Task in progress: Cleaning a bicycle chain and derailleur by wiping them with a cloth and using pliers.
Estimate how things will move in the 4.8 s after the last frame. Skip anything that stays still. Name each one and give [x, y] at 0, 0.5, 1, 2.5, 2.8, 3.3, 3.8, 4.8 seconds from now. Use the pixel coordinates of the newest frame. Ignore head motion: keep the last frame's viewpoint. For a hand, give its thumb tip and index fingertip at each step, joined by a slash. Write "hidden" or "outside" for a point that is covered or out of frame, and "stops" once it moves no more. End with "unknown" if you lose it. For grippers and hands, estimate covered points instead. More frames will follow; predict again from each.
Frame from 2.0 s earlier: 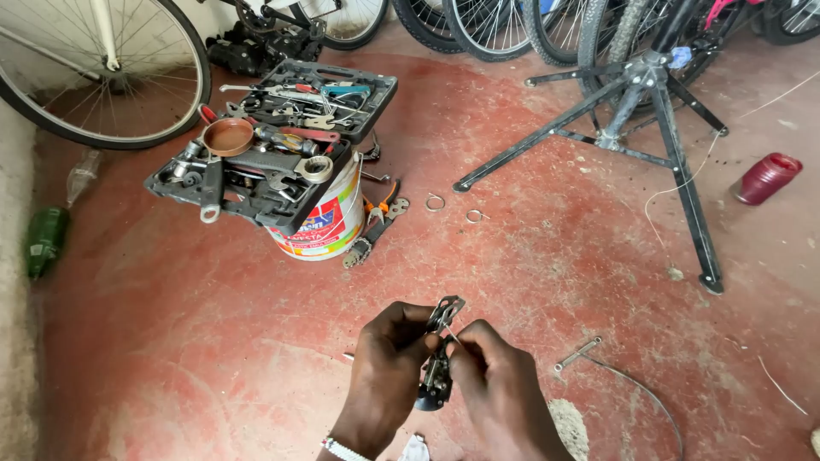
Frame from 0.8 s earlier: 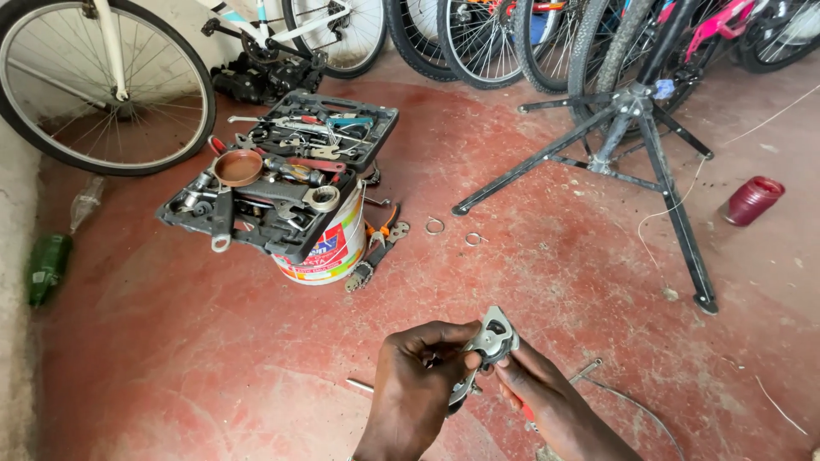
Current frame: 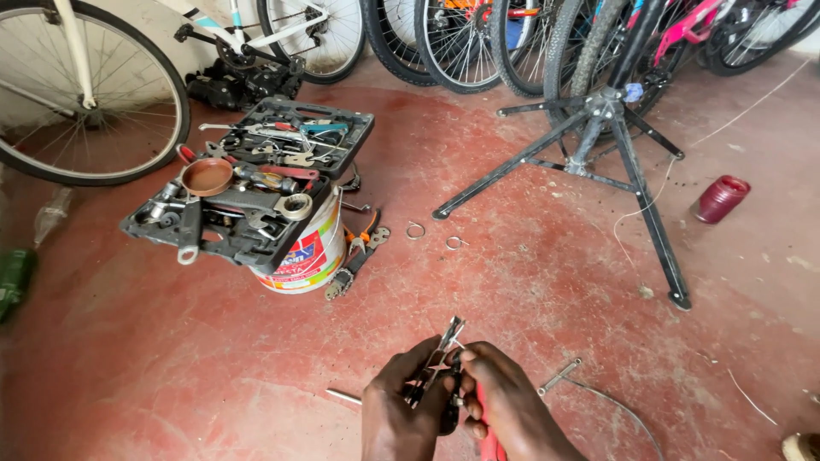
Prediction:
black and silver rear derailleur: [437, 369] [416, 359] [413, 359] [412, 363] [409, 365] [408, 363] [411, 364] [418, 375]
red folding hex key set: [486, 429] [466, 377] [472, 421] [469, 443] [468, 442] [461, 428] [465, 428] [478, 437]
left hand: [445, 386]/[442, 349] [414, 365]/[422, 342] [411, 376]/[423, 342] [405, 379]/[422, 346] [403, 381]/[416, 350] [397, 380]/[416, 348] [406, 382]/[418, 349] [404, 399]/[428, 343]
right hand: [469, 361]/[454, 369] [440, 379]/[447, 352] [461, 356]/[444, 391] [450, 373]/[436, 404] [426, 423]/[451, 397] [455, 370]/[434, 377] [435, 378]/[431, 387] [459, 374]/[447, 393]

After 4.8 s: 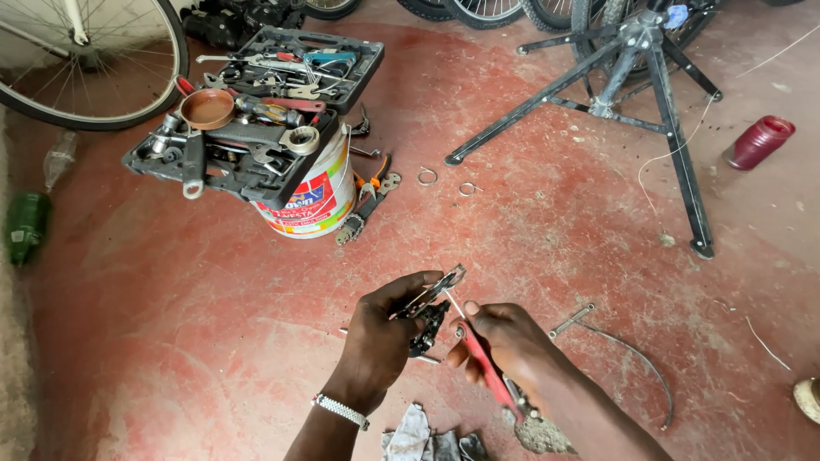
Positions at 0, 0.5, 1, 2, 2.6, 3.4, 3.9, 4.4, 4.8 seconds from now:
black and silver rear derailleur: [428, 309] [419, 312] [418, 330] [426, 304] [449, 271] [443, 298] [456, 260] [450, 261] [444, 262]
red folding hex key set: [487, 369] [467, 384] [470, 376] [471, 361] [500, 344] [522, 357] [528, 341] [536, 322] [518, 331]
left hand: [414, 331]/[438, 278] [406, 268]/[417, 303] [392, 297]/[405, 316] [397, 307]/[421, 265] [407, 278]/[433, 275] [418, 290]/[451, 262] [430, 258]/[444, 261] [413, 272]/[417, 243] [408, 271]/[409, 241]
right hand: [469, 309]/[457, 327] [438, 321]/[424, 339] [442, 318]/[435, 334] [450, 320]/[437, 331] [465, 291]/[451, 307] [480, 293]/[465, 304] [503, 270]/[490, 276] stops

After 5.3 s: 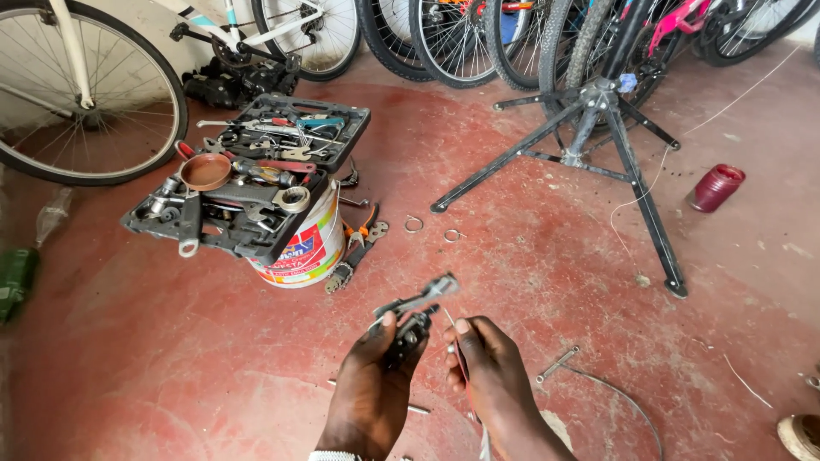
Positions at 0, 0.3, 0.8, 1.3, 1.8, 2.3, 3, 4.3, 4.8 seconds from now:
black and silver rear derailleur: [409, 319] [385, 353] outside [380, 459] [426, 382] [391, 328] [425, 320] [428, 291] [393, 292]
red folding hex key set: [465, 378] [550, 430] outside outside hidden hidden hidden hidden hidden
stained white cloth: outside outside outside [375, 453] [442, 327] [454, 324] [470, 280] [424, 292] [410, 299]
left hand: [384, 322]/[399, 318] [384, 354]/[389, 348] outside [372, 432]/[382, 419] [434, 389]/[441, 338] [397, 345]/[372, 285] [397, 302]/[425, 300] [436, 311]/[430, 288] [373, 293]/[414, 315]
right hand: [462, 327]/[444, 343] [489, 388]/[488, 394] outside [440, 368]/[420, 366] [450, 324]/[436, 324] [413, 322]/[418, 297] [515, 263]/[501, 291] [426, 343]/[411, 315] [403, 322]/[406, 313]

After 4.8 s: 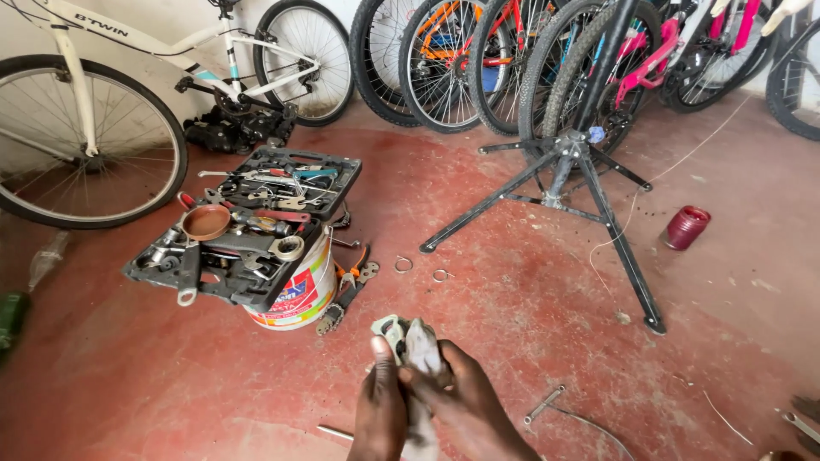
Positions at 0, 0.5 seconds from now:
black and silver rear derailleur: [395, 346] [415, 380]
stained white cloth: [422, 378] [438, 393]
right hand: [407, 378]/[408, 368] [444, 338]/[433, 367]

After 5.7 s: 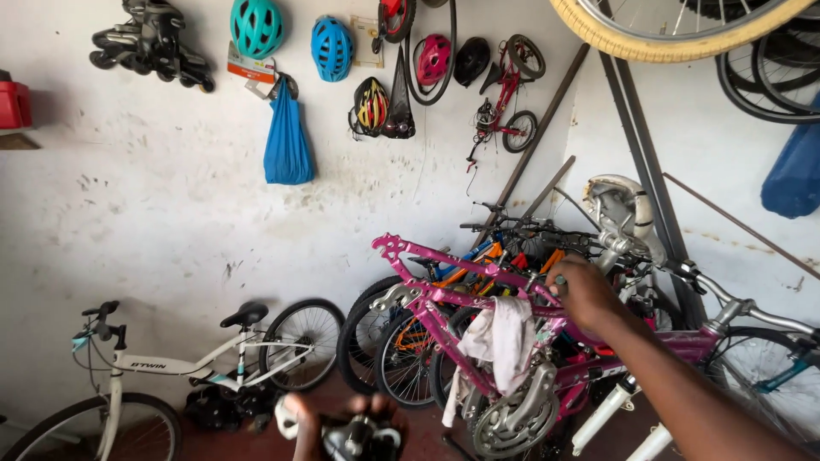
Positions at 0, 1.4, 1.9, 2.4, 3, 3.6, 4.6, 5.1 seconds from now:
black and silver rear derailleur: [348, 435] [376, 289] [374, 298] [378, 291] [375, 291] [373, 287] [353, 296] [364, 310]
teal T-handle hex wrench: [553, 289] [572, 277] [568, 288] [569, 279] [570, 279] [582, 256] [511, 267] [462, 376]
left hand: [292, 393]/[363, 387] [405, 277]/[391, 323] [405, 291]/[391, 337] [411, 288]/[393, 327] [412, 281]/[400, 321] [403, 275]/[400, 311] [380, 283]/[383, 313] [395, 302]/[388, 316]
right hand: [555, 291]/[551, 289] [577, 256]/[573, 249] [570, 264]/[563, 254] [579, 253]/[567, 237] [593, 261]/[574, 262] [591, 242]/[590, 235] [473, 234]/[467, 240] [412, 320]/[420, 311]

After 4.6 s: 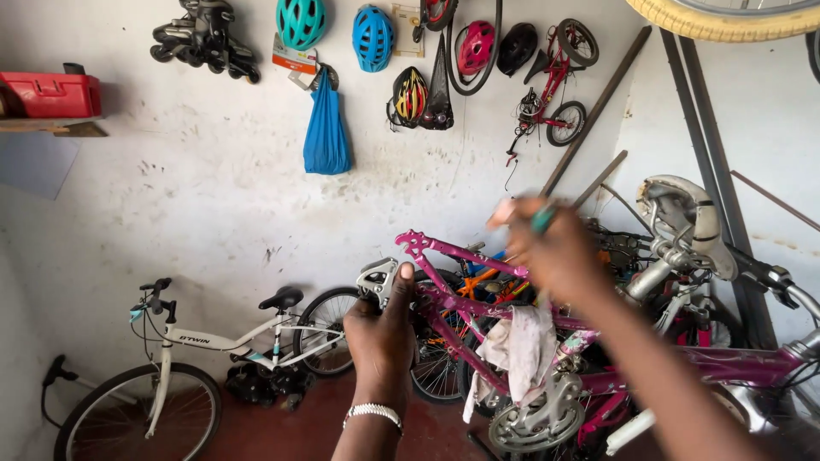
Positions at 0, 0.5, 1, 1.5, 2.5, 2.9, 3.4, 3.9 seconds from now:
black and silver rear derailleur: [378, 283] [388, 298] [391, 300] [375, 349] [361, 348] [345, 346] [351, 352] [361, 339]
teal T-handle hex wrench: [545, 262] [486, 372] [504, 348] [472, 372] [478, 368] [472, 375] [471, 376] [484, 384]
magenta bicycle frame: [589, 356] [587, 344] [595, 340] [581, 351] [584, 347] [579, 351] [583, 349] [591, 348]
left hand: [405, 271]/[408, 302] [420, 291]/[412, 305] [419, 290]/[407, 319] [339, 315]/[373, 328] [333, 320]/[377, 331] [332, 312]/[377, 333] [322, 307]/[372, 326] [392, 329]/[379, 334]
right hand: [506, 225]/[499, 231] [437, 311]/[446, 301] [432, 305]/[445, 315] [416, 322]/[425, 320] [421, 321]/[422, 325] [418, 322]/[425, 326] [418, 323]/[425, 322] [433, 326]/[423, 326]

